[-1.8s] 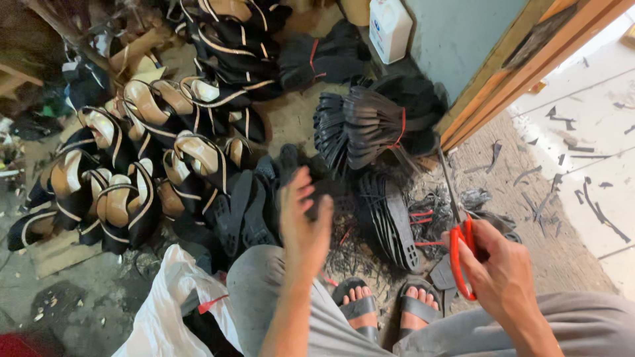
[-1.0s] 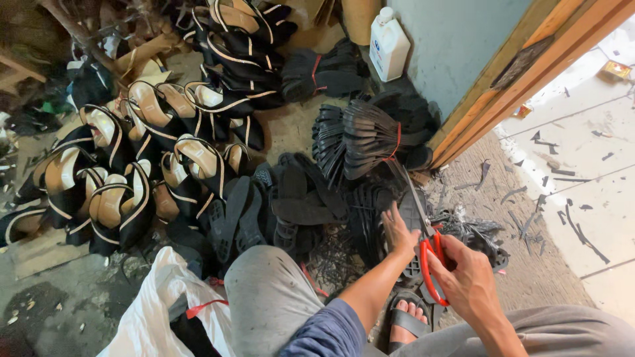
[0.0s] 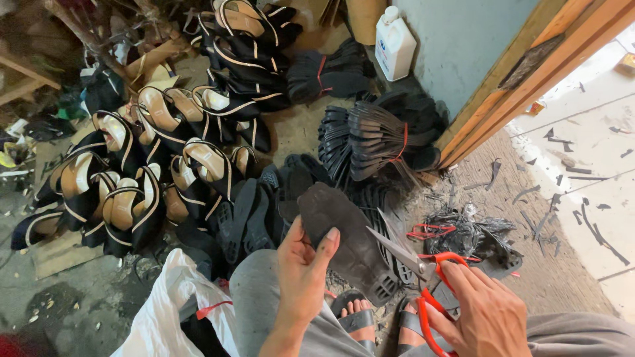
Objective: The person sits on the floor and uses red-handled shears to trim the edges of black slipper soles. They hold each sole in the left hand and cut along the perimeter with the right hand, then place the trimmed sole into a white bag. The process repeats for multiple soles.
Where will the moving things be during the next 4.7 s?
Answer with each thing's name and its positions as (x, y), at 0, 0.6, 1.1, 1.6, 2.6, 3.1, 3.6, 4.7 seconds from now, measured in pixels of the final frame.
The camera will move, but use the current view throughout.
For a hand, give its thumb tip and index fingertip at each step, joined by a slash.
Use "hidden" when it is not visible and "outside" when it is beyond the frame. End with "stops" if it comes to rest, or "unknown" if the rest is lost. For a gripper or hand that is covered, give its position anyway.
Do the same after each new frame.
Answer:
red-handled shears: (425, 271) (425, 276) (415, 272) (415, 263) (425, 255) (441, 253) (447, 254) (419, 262)
black slipper sole: (346, 241) (360, 256) (356, 252) (365, 261) (361, 264) (343, 265) (343, 267) (311, 217)
left hand: (336, 235)/(333, 215) (348, 247)/(345, 222) (346, 245)/(337, 222) (357, 250)/(352, 225) (358, 258)/(356, 225) (347, 252)/(356, 224) (353, 255)/(366, 225) (342, 226)/(325, 213)
right hand: (421, 302)/(444, 262) (422, 309)/(443, 284) (411, 306)/(440, 272) (410, 299)/(438, 263) (429, 293)/(450, 256) (446, 294)/(464, 248) (461, 293)/(479, 249) (412, 294)/(435, 256)

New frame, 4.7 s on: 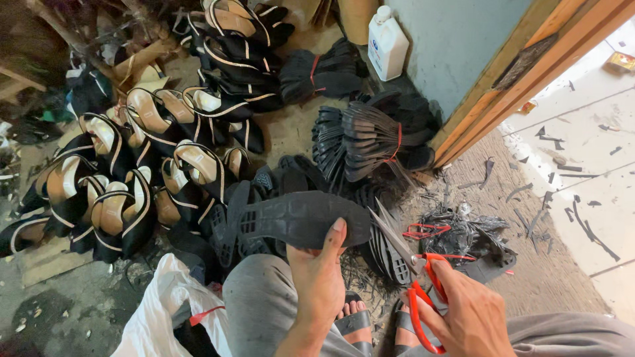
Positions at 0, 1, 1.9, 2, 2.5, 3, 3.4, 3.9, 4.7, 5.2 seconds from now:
red-handled shears: (415, 263) (399, 270) (421, 271) (428, 268) (416, 259) (410, 254) (411, 261) (408, 257) (423, 272) (409, 261)
black slipper sole: (306, 219) (301, 221) (306, 214) (307, 215) (316, 217) (324, 220) (319, 216) (328, 214) (331, 233) (352, 240)
left hand: (337, 228)/(320, 214) (328, 231)/(317, 214) (328, 232)/(314, 214) (330, 237)/(313, 215) (348, 247)/(329, 215) (353, 253)/(338, 218) (343, 236)/(328, 206) (360, 251)/(335, 206) (327, 230)/(313, 205) (344, 233)/(347, 223)
right hand: (408, 295)/(431, 256) (381, 301)/(409, 275) (423, 304)/(430, 271) (428, 303)/(446, 269) (415, 295)/(440, 257) (410, 294)/(433, 252) (409, 297)/(429, 259) (411, 294)/(432, 257) (421, 309)/(442, 273) (407, 299)/(430, 261)

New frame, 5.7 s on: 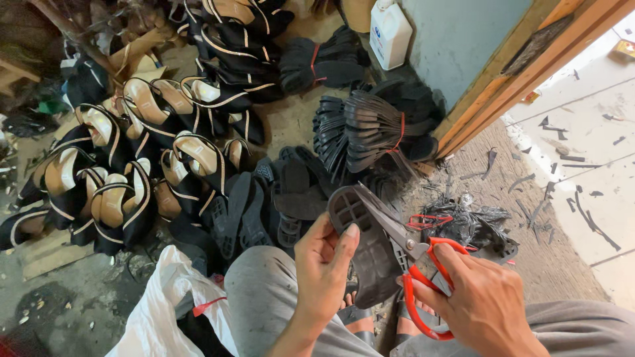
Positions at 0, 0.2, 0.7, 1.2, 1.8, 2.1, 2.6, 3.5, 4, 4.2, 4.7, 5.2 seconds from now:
red-handled shears: (414, 248) (416, 248) (428, 238) (447, 237) (452, 246) (457, 249) (457, 256) (464, 252) (444, 252) (428, 255) (422, 248) (423, 254)
black slipper sole: (364, 243) (365, 246) (359, 251) (349, 247) (340, 249) (339, 246) (335, 249) (338, 251) (312, 204) (313, 207) (319, 206) (313, 190)
left hand: (355, 228)/(360, 223) (354, 229)/(360, 219) (361, 233)/(367, 213) (360, 227)/(373, 203) (358, 234)/(380, 216) (356, 236)/(378, 219) (352, 245)/(378, 236) (358, 238)/(380, 224) (348, 213)/(333, 182) (351, 221)/(323, 186) (358, 225)/(312, 181) (349, 217)/(326, 186)
right hand: (409, 286)/(436, 247) (412, 288)/(436, 241) (430, 278)/(456, 241) (450, 274)/(475, 236) (467, 285)/(485, 246) (471, 287)/(489, 245) (475, 292)/(491, 262) (474, 287)/(498, 262) (432, 278)/(454, 272) (419, 286)/(441, 244) (411, 281)/(441, 241) (425, 292)/(445, 261)

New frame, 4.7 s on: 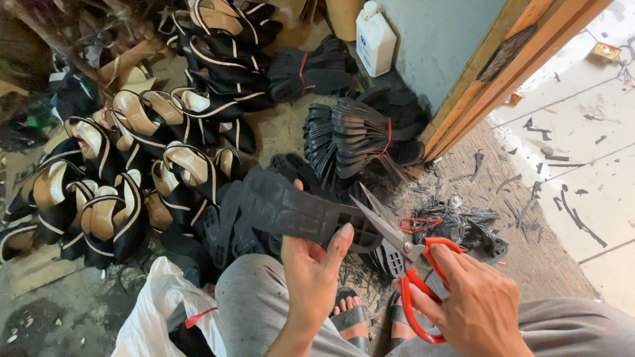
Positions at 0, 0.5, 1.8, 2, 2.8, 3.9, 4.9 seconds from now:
red-handled shears: (412, 251) (414, 257) (426, 262) (417, 265) (416, 261) (404, 242) (406, 248)
black slipper sole: (308, 212) (301, 197) (300, 188) (314, 198) (315, 202) (336, 214) (342, 220)
left hand: (347, 230)/(301, 188) (338, 222)/(314, 193) (317, 209)/(306, 184) (316, 212)/(305, 187) (322, 216)/(309, 199) (349, 230)/(332, 206) (349, 231)/(335, 202)
right hand: (402, 284)/(431, 244) (417, 295)/(436, 264) (426, 295)/(443, 269) (419, 299)/(439, 256) (418, 297)/(439, 259) (402, 276)/(426, 242) (402, 280)/(428, 251)

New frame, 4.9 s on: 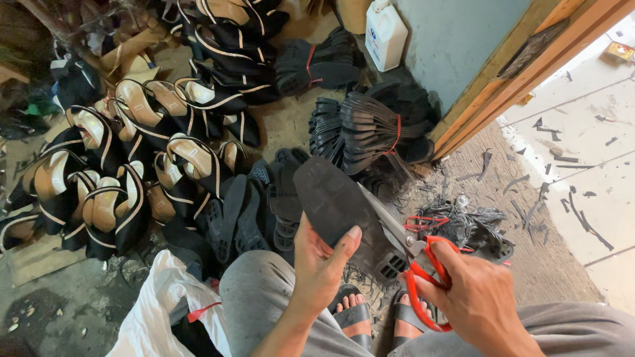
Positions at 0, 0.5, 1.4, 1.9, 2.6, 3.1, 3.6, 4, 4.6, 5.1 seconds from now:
red-handled shears: (413, 247) (415, 255) (434, 240) (428, 228) (480, 219) (463, 226) (448, 241) (422, 246) (426, 257) (422, 250)
black slipper sole: (347, 217) (333, 210) (347, 226) (375, 216) (269, 186) stops
black slipper sole: hidden hidden (396, 241) (396, 241) (385, 210) (407, 222) (361, 207) (364, 238) (346, 242) (361, 258)
left hand: (357, 230)/(343, 199) (344, 221)/(326, 196) (332, 210)/(344, 193) (363, 228)/(354, 199) (412, 222)/(391, 198) (432, 230)/(394, 205) (359, 208)/(358, 196) (359, 232)/(353, 207) (342, 233)/(340, 208) (362, 250)/(363, 227)
right hand: (408, 280)/(434, 251) (416, 286)/(438, 256) (431, 267)/(451, 259) (423, 257)/(444, 239) (467, 237)/(463, 241) (453, 241)/(459, 241) (439, 267)/(459, 255) (419, 281)/(443, 239) (429, 291)/(445, 253) (422, 287)/(443, 247)

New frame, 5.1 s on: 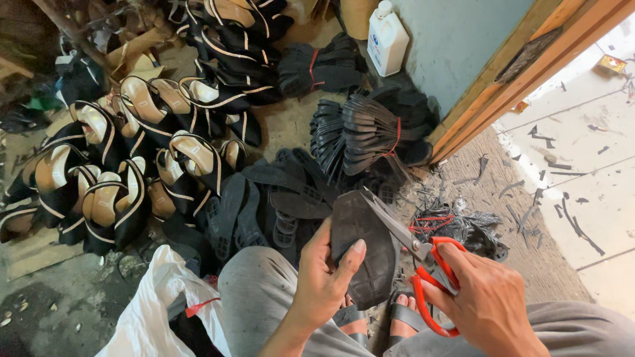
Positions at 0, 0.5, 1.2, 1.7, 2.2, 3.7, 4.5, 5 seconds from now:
red-handled shears: (420, 249) (437, 247) (450, 254) (451, 251) (456, 247) (409, 254) stops
black slipper sole: (363, 247) (355, 259) (348, 260) (348, 265) (320, 193) (328, 206) (326, 195) (344, 208)
left hand: (361, 246)/(363, 224) (353, 253)/(363, 214) (344, 258)/(375, 209) (349, 263)/(371, 221) (348, 229)/(334, 201) (353, 234)/(337, 199) (335, 210)/(334, 199) (354, 232)/(326, 186)
right hand: (419, 285)/(440, 246) (435, 283)/(463, 248) (463, 294)/(481, 262) (470, 289)/(486, 256) (441, 274)/(458, 264) (406, 293)/(428, 258) (403, 291)/(426, 255) (408, 289)/(428, 257)

